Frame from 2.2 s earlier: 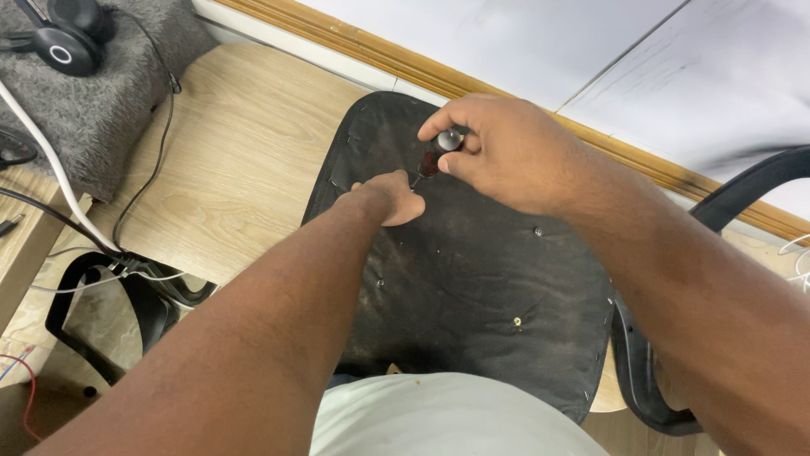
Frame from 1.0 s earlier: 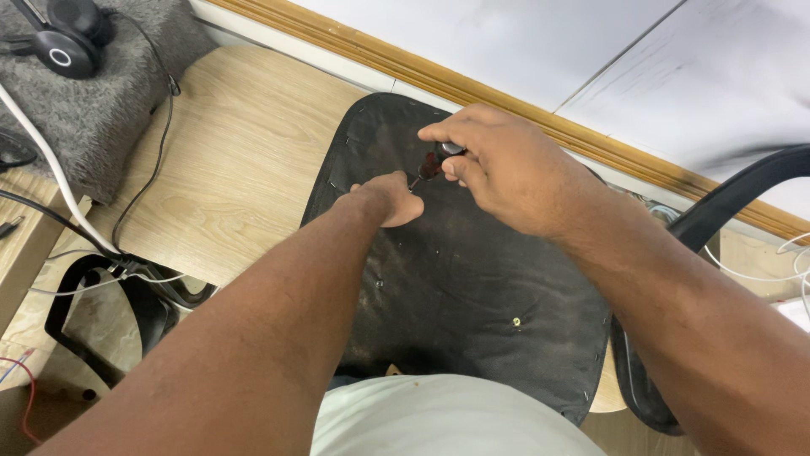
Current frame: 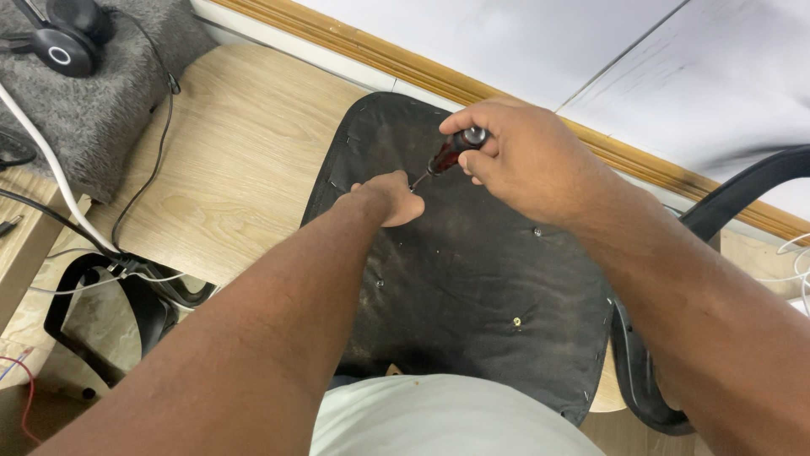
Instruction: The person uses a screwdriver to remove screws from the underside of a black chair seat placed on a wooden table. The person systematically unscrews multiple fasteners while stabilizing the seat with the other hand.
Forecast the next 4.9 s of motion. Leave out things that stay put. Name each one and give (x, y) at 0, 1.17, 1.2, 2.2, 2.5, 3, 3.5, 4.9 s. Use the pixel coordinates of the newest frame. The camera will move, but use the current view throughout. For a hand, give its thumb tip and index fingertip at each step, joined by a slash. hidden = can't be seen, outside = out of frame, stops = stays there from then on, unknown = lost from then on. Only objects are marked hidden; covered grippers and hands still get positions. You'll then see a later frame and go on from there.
red and black screwdriver: (445, 157) (441, 156) (442, 158) (439, 162) (444, 166) (444, 168) (445, 172) (503, 206)
right hand: (459, 158)/(447, 131) (449, 156)/(462, 129) (450, 153)/(470, 126) (449, 168)/(455, 138) (454, 174)/(443, 141) (455, 176)/(445, 145) (445, 181)/(446, 155) (508, 198)/(521, 182)

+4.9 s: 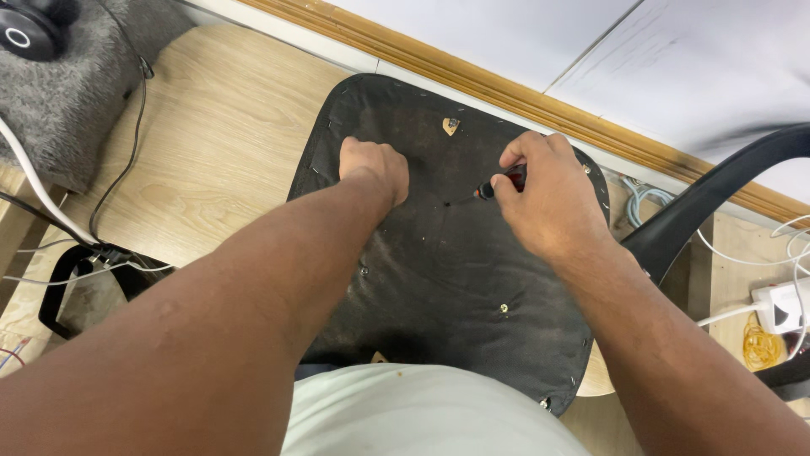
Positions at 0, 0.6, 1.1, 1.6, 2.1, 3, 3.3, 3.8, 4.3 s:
left hand: (388, 180)/(387, 182) (388, 183)/(385, 179) (381, 179)/(379, 181) (393, 172)/(390, 163) (387, 178)/(383, 177) (378, 208)/(380, 190) (379, 183)/(376, 184) (387, 188)/(387, 185) (381, 190)/(384, 183)

